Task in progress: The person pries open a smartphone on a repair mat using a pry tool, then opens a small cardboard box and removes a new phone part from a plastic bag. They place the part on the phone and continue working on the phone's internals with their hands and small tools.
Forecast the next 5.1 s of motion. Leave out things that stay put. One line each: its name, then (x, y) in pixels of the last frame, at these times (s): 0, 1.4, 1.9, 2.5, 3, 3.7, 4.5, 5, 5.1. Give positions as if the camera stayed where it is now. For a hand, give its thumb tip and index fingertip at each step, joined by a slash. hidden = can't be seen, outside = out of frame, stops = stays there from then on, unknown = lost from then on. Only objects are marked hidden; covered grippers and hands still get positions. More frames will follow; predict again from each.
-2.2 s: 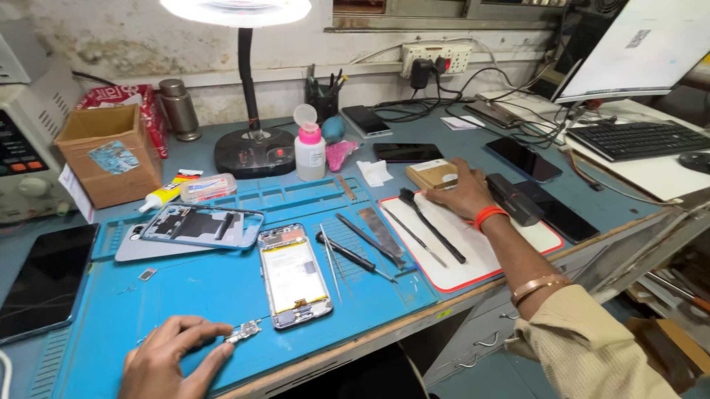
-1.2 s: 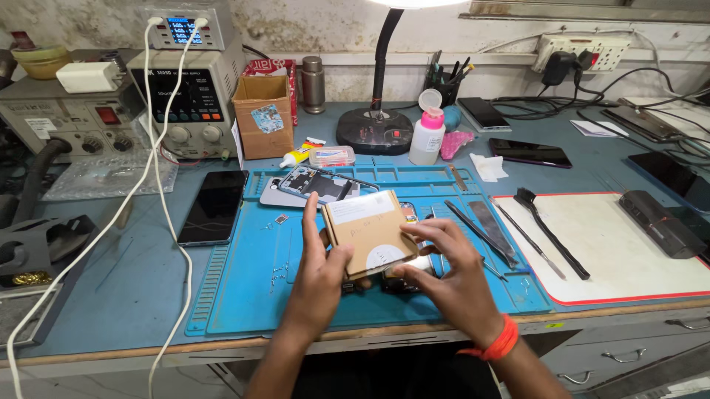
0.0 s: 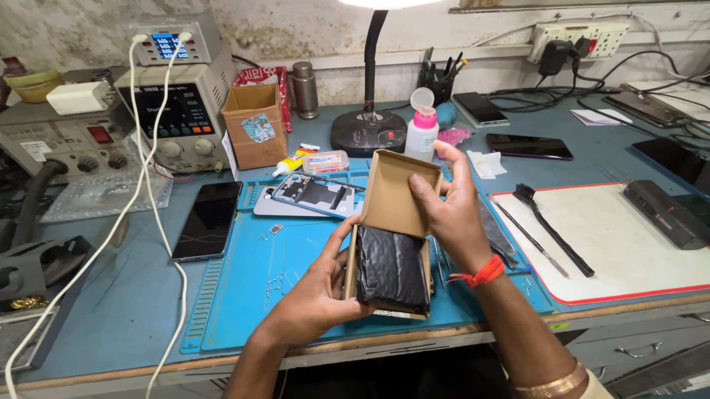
small flat cardboard box: (393, 238) (346, 213) (318, 207) (314, 195) stops
black padded pouch: (392, 267) (366, 201) (385, 204) (385, 205) (376, 201) (369, 221) (367, 222) (357, 220) (359, 218)
translucent anti-static bag with white card: hidden hidden hidden hidden (388, 197) (386, 208) (397, 214) (400, 209) (404, 207)
left hand: (371, 310)/(360, 215) (341, 254)/(310, 210) (300, 242)/(265, 210) (342, 235)/(296, 199) (391, 234)/(362, 158) (368, 240)/(377, 181) (363, 247)/(371, 174) (359, 248)/(357, 166) (363, 247)/(357, 166)
right hand: (416, 179)/(427, 152) (402, 198)/(398, 189) (420, 192)/(406, 185) (420, 192)/(408, 187) (403, 218)/(412, 196) (388, 221)/(392, 206) (407, 211)/(413, 213) (424, 200)/(426, 205) (429, 197)/(430, 201)

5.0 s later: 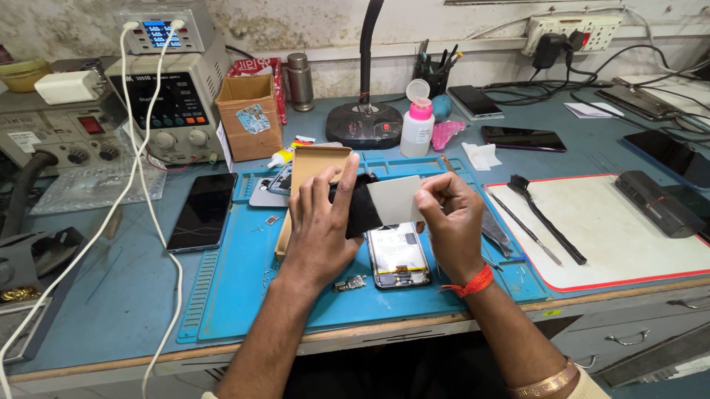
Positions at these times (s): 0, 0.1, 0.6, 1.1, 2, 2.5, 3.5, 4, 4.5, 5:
black padded pouch: (355, 207) (357, 205) (348, 194) (323, 196) (291, 212) stops
translucent anti-static bag with white card: (396, 201) (400, 198) (417, 177) (415, 176) (390, 186) (362, 199) (383, 200) (386, 196) (397, 194) (398, 192)
left hand: (355, 240)/(353, 158) (359, 239)/(353, 157) (346, 233)/(334, 153) (350, 219)/(301, 166) (357, 196)/(348, 193) (344, 194)/(336, 183) (378, 194)/(362, 170) (398, 214)/(378, 200) (389, 232)/(380, 201) (363, 207)/(370, 195)
right hand: (420, 192)/(422, 196) (425, 189)/(426, 192) (451, 172)/(449, 175) (450, 169)/(447, 170) (416, 182)/(415, 177) (385, 226)/(388, 214) (397, 197)/(393, 196) (414, 184)/(406, 183) (434, 174)/(429, 176) (432, 177)/(429, 171)

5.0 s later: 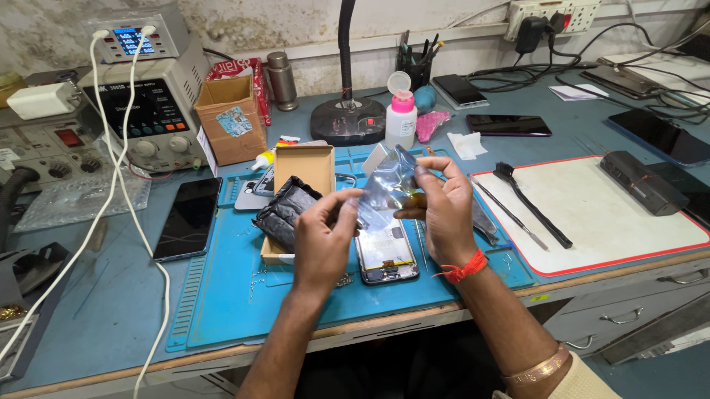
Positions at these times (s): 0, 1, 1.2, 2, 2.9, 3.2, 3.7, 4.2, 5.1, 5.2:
translucent anti-static bag with white card: (386, 186) (355, 199) (357, 204) (356, 193) (361, 196) (360, 193) (356, 190) (356, 177) (368, 159) (369, 158)
small phone circuit board: hidden (325, 215) (326, 222) (314, 201) (314, 200) (320, 200) (323, 193) (317, 174) (325, 153) (336, 153)
left hand: (352, 204)/(358, 191) (312, 177)/(319, 175) (322, 181)/(325, 179) (358, 203)/(329, 186) (356, 197)/(339, 183) (355, 194)/(339, 182) (354, 192)/(340, 171) (351, 199)/(332, 144) (351, 160)/(339, 123) (354, 167)/(341, 122)
right hand: (419, 170)/(415, 163) (394, 183)/(389, 189) (392, 184)/(396, 199) (386, 191)/(395, 170) (383, 191)/(388, 184) (384, 190)/(385, 181) (385, 193)/(379, 184) (393, 182)/(375, 184) (410, 177)/(398, 177) (409, 176)/(400, 178)

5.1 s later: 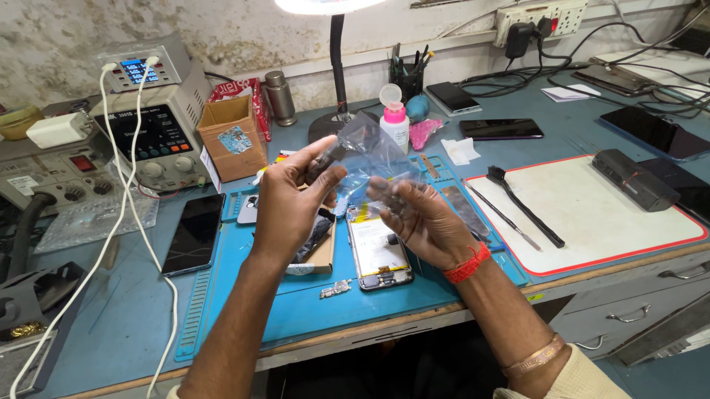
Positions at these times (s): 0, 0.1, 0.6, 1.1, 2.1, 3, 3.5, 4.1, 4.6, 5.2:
translucent anti-static bag with white card: (364, 168) (364, 168) (370, 166) (371, 166) (332, 164) (289, 168) (297, 176) (298, 179) (301, 181) (306, 182)
small phone circuit board: (335, 289) (335, 289) (335, 289) (335, 289) (335, 289) (335, 290) (336, 289) (337, 288) (361, 213) (366, 199)
small phone circuit board: (322, 165) (332, 165) (351, 172) (364, 180) hidden (357, 224) stops
left hand: (347, 171)/(334, 136) (349, 177)/(335, 135) (339, 162)/(328, 142) (333, 162)/(344, 160) (307, 167)/(312, 171) (286, 177)/(295, 180) (289, 183)/(294, 186) (292, 188)/(298, 188) (295, 191)/(301, 191) (301, 194)/(304, 194)
right hand: (406, 184)/(394, 185) (405, 183)/(396, 185) (406, 184)/(384, 173) (411, 180)/(391, 177) (380, 202)/(369, 205) (347, 287)/(350, 274) (348, 284)/(352, 277) (349, 288)/(349, 278) (380, 220)/(380, 217) (383, 202)/(383, 203)

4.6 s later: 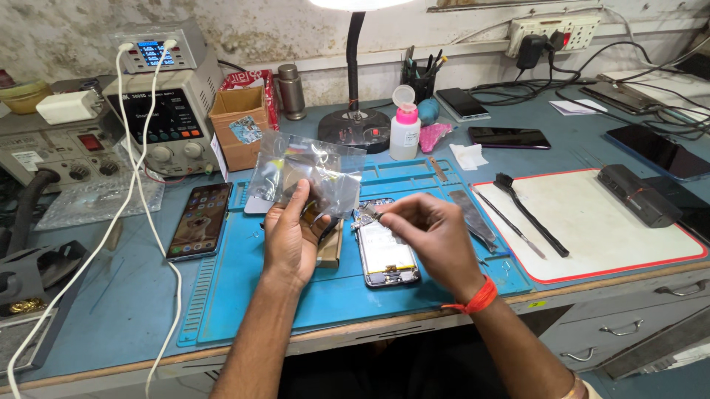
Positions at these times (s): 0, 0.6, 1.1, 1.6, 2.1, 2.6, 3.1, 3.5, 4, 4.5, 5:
translucent anti-static bag with white card: (308, 175) (313, 177) (328, 183) (338, 188) (336, 187) (342, 184) (346, 179) (347, 182) (364, 176) (374, 180) (377, 187)
small phone circuit board: (371, 211) (377, 197) (375, 193) (383, 185) (374, 182) (381, 178) (386, 174) (382, 175) (392, 183) (382, 193) (379, 204)
left hand: (302, 185)/(307, 185) (307, 188)/(311, 188) (327, 193)/(334, 193) (347, 201)/(347, 194) (343, 198)/(347, 192) (352, 203)/(358, 196) (353, 203)/(358, 195) (358, 204)/(363, 196) (338, 196)/(338, 181) (340, 196)/(347, 196) (337, 198)/(344, 200)
right hand: (385, 219)/(385, 217) (389, 201)/(389, 202) (387, 198)/(390, 199) (405, 190)/(404, 188) (403, 196)/(394, 191) (407, 192)/(400, 185) (403, 194)/(407, 171) (398, 197)/(399, 180) (406, 172)/(401, 174) (391, 162)/(403, 165) (388, 202)/(392, 192)

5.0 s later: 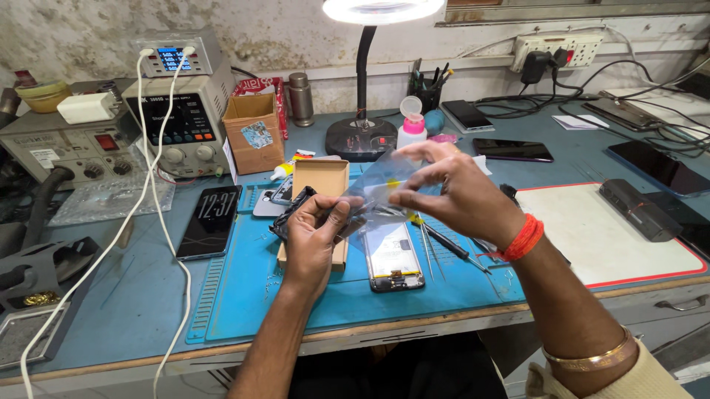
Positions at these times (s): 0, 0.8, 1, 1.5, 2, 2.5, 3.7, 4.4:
small phone circuit board: (385, 211) (375, 226) (386, 208) (381, 217) (384, 217) (387, 217) (387, 221) hidden
left hand: (343, 204)/(350, 206) (343, 205)/(347, 208) (358, 214)/(350, 201) (379, 229)/(351, 201) (372, 233)/(362, 199) (381, 238)/(361, 204) (373, 208)/(371, 202) (375, 209)/(361, 189)
right hand: (393, 209)/(397, 200) (395, 233)/(394, 222) (393, 203)/(398, 198) (393, 198)/(400, 205) (401, 197)/(407, 202) (394, 189)/(403, 182) (385, 187)/(393, 157) (384, 212)/(388, 213)

